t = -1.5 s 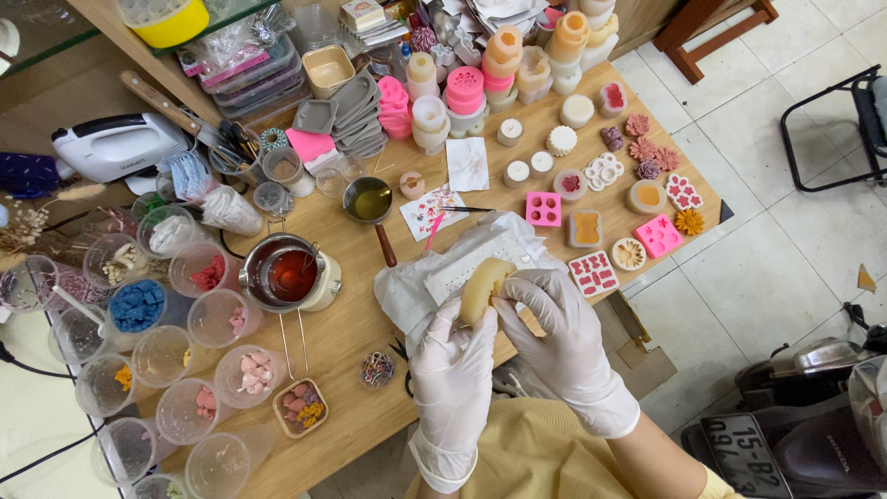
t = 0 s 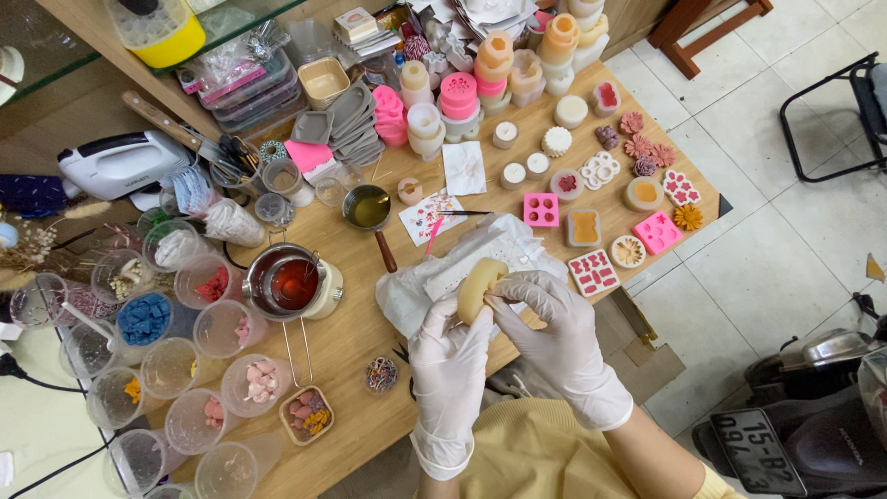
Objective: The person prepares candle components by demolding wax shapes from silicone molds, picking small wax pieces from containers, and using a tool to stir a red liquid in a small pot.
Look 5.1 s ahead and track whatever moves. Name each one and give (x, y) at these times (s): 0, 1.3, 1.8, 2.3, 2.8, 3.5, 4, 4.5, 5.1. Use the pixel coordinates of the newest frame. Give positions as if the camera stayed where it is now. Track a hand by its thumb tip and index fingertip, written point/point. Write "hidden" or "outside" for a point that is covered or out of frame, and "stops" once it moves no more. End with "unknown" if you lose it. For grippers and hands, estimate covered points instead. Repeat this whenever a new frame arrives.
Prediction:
black tweezers: (464, 212) (464, 212) (464, 212) (464, 212) (464, 212) (464, 212) (464, 212) (464, 214) (449, 195)
left hand: (486, 318)/(476, 301) (475, 309)/(468, 293) (476, 309)/(468, 291) (460, 295)/(452, 278) (459, 294)/(442, 282) (309, 345)/(272, 344) (290, 329)/(254, 327) (266, 298)/(261, 286) (308, 268)/(287, 257)
right hand: (493, 305)/(499, 286) (490, 305)/(491, 286) (491, 302)/(497, 289) (483, 330)/(484, 253) (474, 318)/(479, 265) (472, 310)/(469, 266) (449, 233)/(449, 213) (473, 220)/(473, 206) (455, 203)/(461, 194)

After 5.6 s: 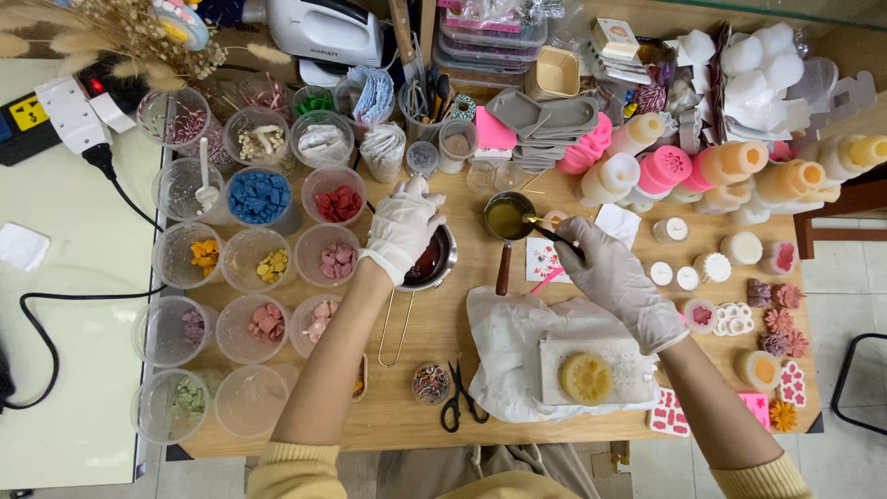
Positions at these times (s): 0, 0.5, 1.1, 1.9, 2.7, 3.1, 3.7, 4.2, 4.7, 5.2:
black tweezers: (557, 238) (452, 249) (432, 240) hidden (434, 223) (432, 220) (424, 229) (505, 233) (589, 238) (599, 272)
metal stirring spoon: hidden (407, 249) (403, 247) hidden (401, 281) (402, 282) (407, 281) (410, 282) (410, 278) (410, 268)
left hand: (440, 220)/(439, 204) (414, 210)/(403, 206) (409, 210)/(398, 209) (410, 277)/(401, 276) (421, 312)/(411, 305) (422, 315)/(413, 307) (423, 314)/(414, 305) (421, 314)/(413, 310) (410, 313)/(401, 308) (407, 308)/(399, 302)
right hand: (559, 250)/(561, 235) (456, 254)/(456, 243) (440, 246)/(447, 243) (449, 219)/(454, 216) (425, 225)/(433, 221) (423, 224)/(433, 220) (447, 230)/(449, 231) (472, 250)/(475, 245) (589, 246)/(595, 241) (603, 276)/(605, 275)

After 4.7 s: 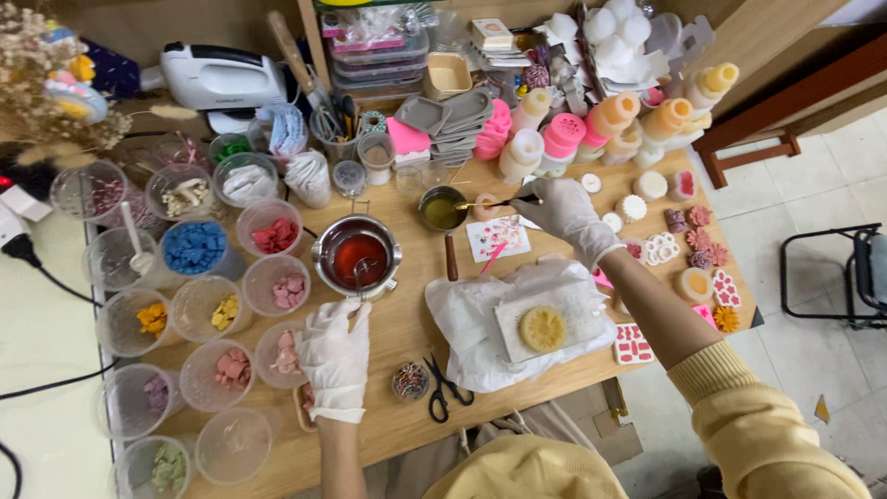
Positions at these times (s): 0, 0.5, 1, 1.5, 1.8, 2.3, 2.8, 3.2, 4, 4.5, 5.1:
black tweezers: (516, 201) (538, 234) (542, 235) (502, 205) (403, 251) (393, 240) (383, 229) (381, 224) (387, 231) (401, 237) (505, 212)
left hand: (367, 308)/(358, 306) (364, 304)/(355, 302) (364, 300)/(354, 300) (353, 292)/(347, 294) (351, 291)/(343, 294) stops
right hand: (516, 208)/(521, 202) (543, 236)/(545, 235) (546, 238)/(550, 235) (507, 215)/(510, 206) (416, 255)/(409, 244) (389, 265)/(390, 259) (385, 240)/(393, 228) (375, 227)/(393, 225) (391, 235)/(408, 230) (404, 243)/(418, 232) (500, 218)/(507, 218)

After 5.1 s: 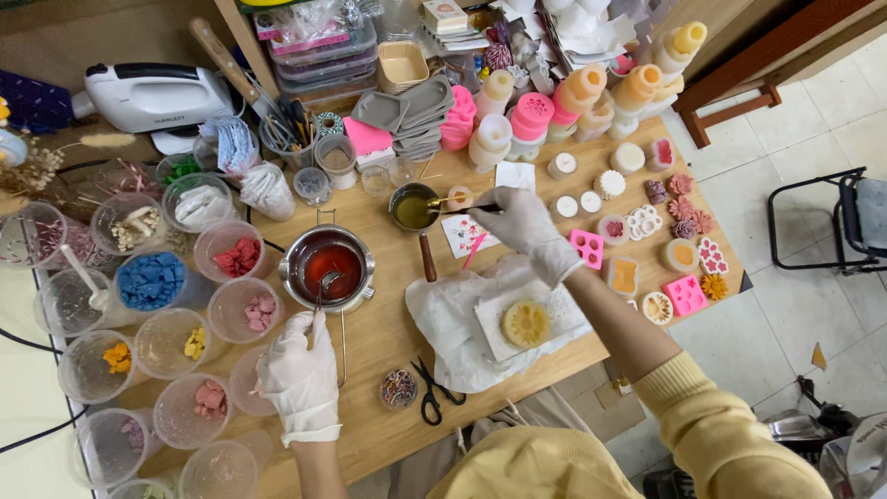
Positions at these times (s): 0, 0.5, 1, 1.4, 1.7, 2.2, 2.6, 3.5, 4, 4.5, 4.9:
black tweezers: (475, 208) (516, 220) (519, 223) (488, 200) (366, 251) (356, 259) (356, 248) (364, 244) (367, 236) (517, 216) (507, 219)
right hand: (471, 216)/(479, 214) (517, 224)/(524, 221) (524, 227)/(529, 223) (492, 210)/(497, 201) (372, 258)/(379, 247) (355, 267)/(365, 258) (353, 257)/(363, 249) (359, 245)/(375, 242) (365, 239)/(380, 236) (512, 221)/(518, 218) (509, 221)/(517, 217)

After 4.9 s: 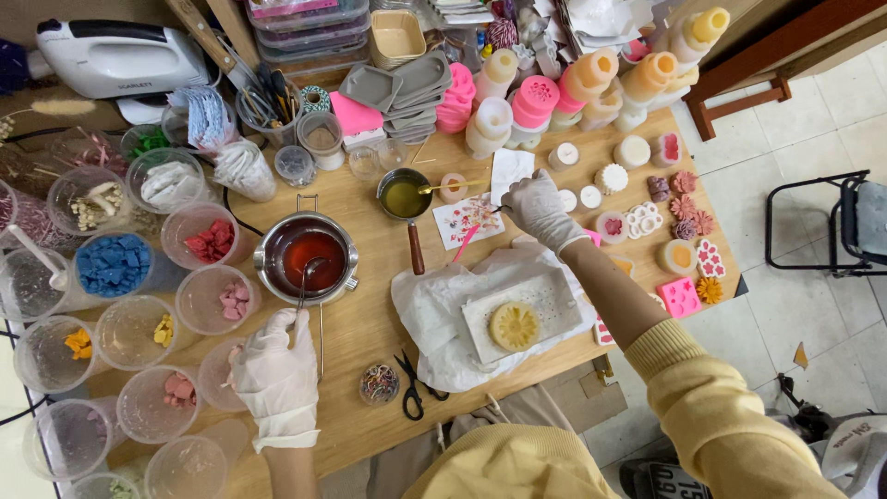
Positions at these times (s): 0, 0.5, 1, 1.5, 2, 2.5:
black tweezers: (500, 209) (506, 209) (512, 200) (331, 247) (316, 264) (318, 236)
metal stirring spoon: (306, 274) (304, 276) (303, 282) (306, 283) (303, 293) (296, 293)
left hand: (301, 316)/(291, 320) (301, 318)/(293, 321) (306, 322)/(297, 321) (318, 334)/(315, 330) stops
right hand: (503, 211)/(511, 208) (512, 214)/(517, 210) (514, 206)/(516, 198) (332, 258)/(330, 242) (317, 273)/(321, 265) (312, 246)/(318, 238)

